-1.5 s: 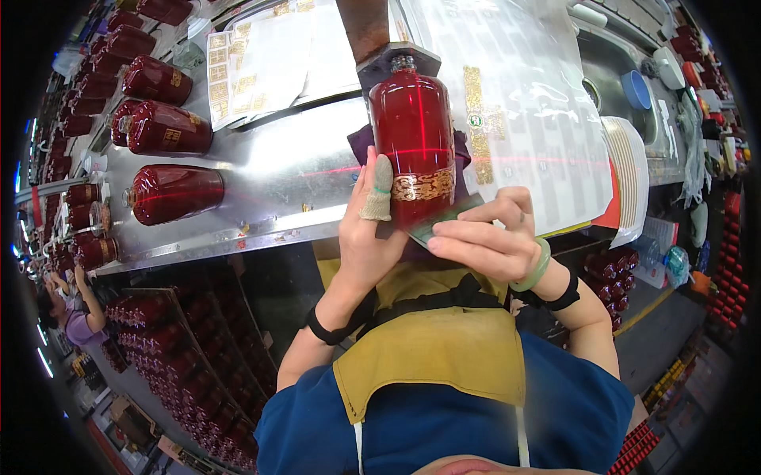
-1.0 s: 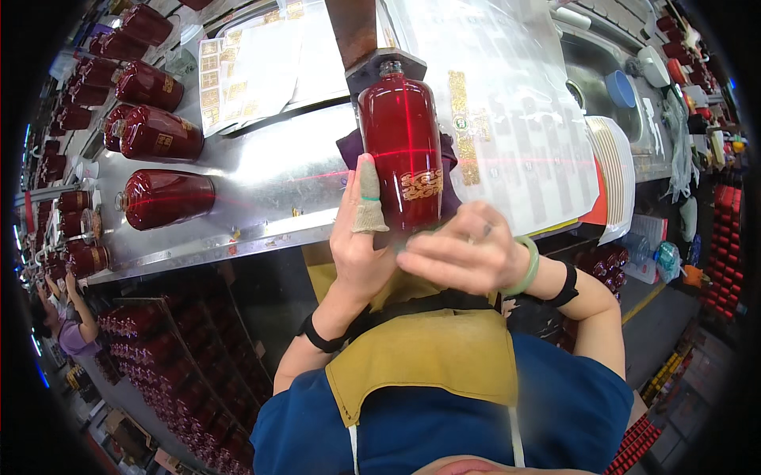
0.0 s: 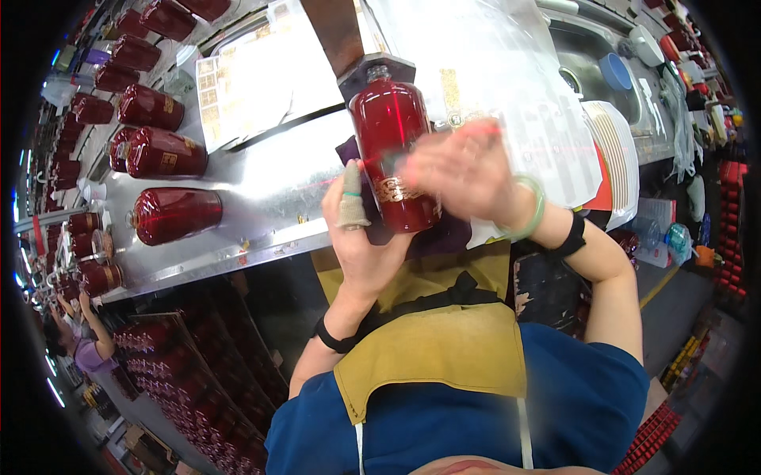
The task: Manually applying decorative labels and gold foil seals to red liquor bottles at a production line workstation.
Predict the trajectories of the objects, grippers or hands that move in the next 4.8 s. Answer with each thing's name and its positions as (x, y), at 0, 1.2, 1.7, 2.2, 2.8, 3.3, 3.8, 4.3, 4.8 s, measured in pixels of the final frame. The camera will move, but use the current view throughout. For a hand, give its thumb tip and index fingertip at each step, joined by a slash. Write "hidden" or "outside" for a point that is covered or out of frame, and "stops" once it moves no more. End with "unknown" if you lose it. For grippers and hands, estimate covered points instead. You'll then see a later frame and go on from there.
dark green scraper card: (395, 164) (406, 234) (458, 230) (416, 271) (431, 127) (398, 219) (417, 162) (438, 96) (403, 120)
left hand: (411, 217)/(352, 162) (398, 218)/(363, 161) (393, 219)/(415, 200) (394, 229)/(380, 203) (412, 214)/(355, 161) (417, 215)/(365, 163) (427, 212)/(342, 159) (417, 213)/(395, 177) (409, 216)/(366, 170)
right hand: (423, 180)/(407, 174) (436, 234)/(422, 241) (464, 227)/(467, 219) (445, 266)/(429, 262) (441, 156)/(436, 146) (421, 218)/(410, 211) (416, 154)/(407, 140) (443, 107)/(439, 90) (440, 122)/(429, 110)

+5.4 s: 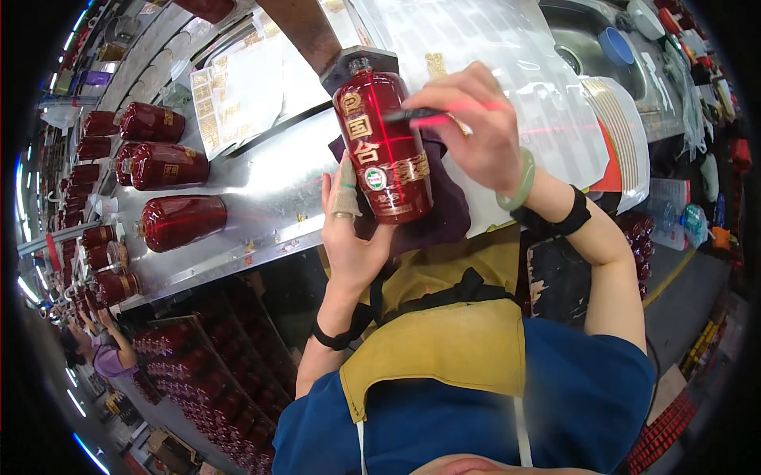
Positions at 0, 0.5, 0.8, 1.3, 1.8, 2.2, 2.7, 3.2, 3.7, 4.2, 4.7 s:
dark green scraper card: (410, 115) (400, 238) (417, 227) (473, 162) (470, 159) (477, 154) (479, 158) (465, 140) (472, 134) (491, 138) (501, 153)
left hand: (394, 208)/(353, 158) (395, 206)/(345, 151) (390, 209)/(350, 154) (390, 212)/(358, 160) (396, 210)/(374, 161) (420, 204)/(354, 143) (429, 225)/(350, 145) (410, 206)/(353, 147) (424, 206)/(406, 157) (407, 202)/(360, 151) (311, 154)/(260, 125)
right hand: (424, 116)/(414, 107) (430, 240)/(416, 248) (440, 231)/(426, 238) (461, 174)/(467, 158) (472, 154)/(479, 132) (487, 143)/(481, 119) (487, 144)/(482, 124) (473, 131)/(467, 106) (480, 128)/(472, 103) (505, 128)/(495, 110) (464, 149)/(468, 131)

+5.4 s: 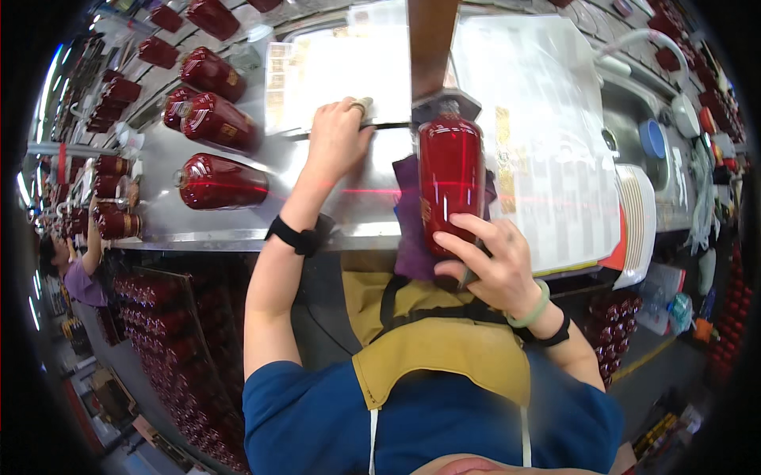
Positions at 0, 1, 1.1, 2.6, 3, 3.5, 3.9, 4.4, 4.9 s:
dark green scraper card: (451, 281) (535, 203) (533, 199) (504, 167) (502, 166) (501, 164) (502, 166) (503, 166) (486, 212)
left hand: (369, 127)/(361, 116) (448, 186)/(431, 146) (427, 173)/(408, 130) (428, 155)/(426, 132) (442, 162)/(426, 131) (438, 160)/(423, 128) (442, 162)/(427, 132) stops
right hand: (449, 265)/(441, 237) (495, 191)/(506, 168) (492, 187)/(502, 162) (462, 162)/(474, 129) (459, 162)/(474, 129) (460, 161)/(473, 127) (459, 163)/(474, 127) (460, 164)/(473, 126) (488, 197)/(486, 172)

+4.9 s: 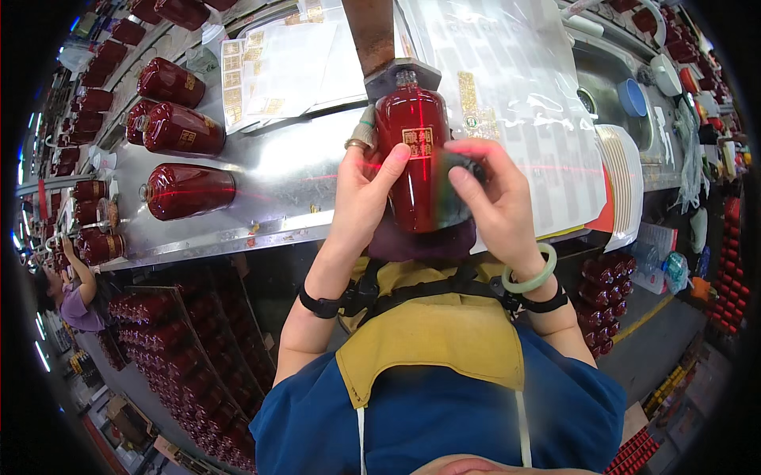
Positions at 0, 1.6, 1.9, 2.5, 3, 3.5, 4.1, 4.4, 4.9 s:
dark green scraper card: (457, 185) (468, 149) (467, 144) (467, 143) (455, 114) (405, 219) (377, 69) (414, 191) (497, 87)
left hand: (402, 142)/(387, 109) (404, 140)/(383, 106) (402, 135)/(385, 103) (401, 130)/(383, 102) (425, 157)/(389, 113) (335, 153)/(341, 130) (311, 152)/(345, 125) (328, 147)/(373, 134) (410, 144)/(380, 107)
right hand: (457, 168)/(453, 143) (433, 150)/(445, 138) (425, 149)/(445, 137) (426, 148)/(445, 136) (470, 105)/(456, 72) (443, 221)/(420, 223) (403, 67)/(389, 56) (438, 184)/(423, 176) (495, 93)/(504, 76)

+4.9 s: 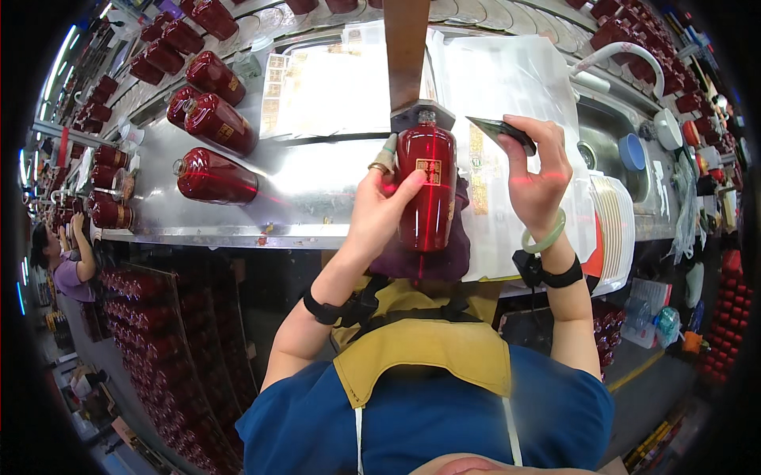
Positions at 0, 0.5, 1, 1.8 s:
red liquor bottle: (426, 184) (426, 187) (421, 176) (100, 226)
dark green scraper card: (501, 132) (466, 156) (477, 149) (517, 167)
left hand: (422, 174)/(400, 140) (417, 178)/(398, 144) (396, 160)/(390, 136) (107, 220)/(98, 203)
right hand: (499, 137)/(506, 122) (433, 159)/(448, 138) (449, 148)/(454, 134) (507, 149)/(504, 133)

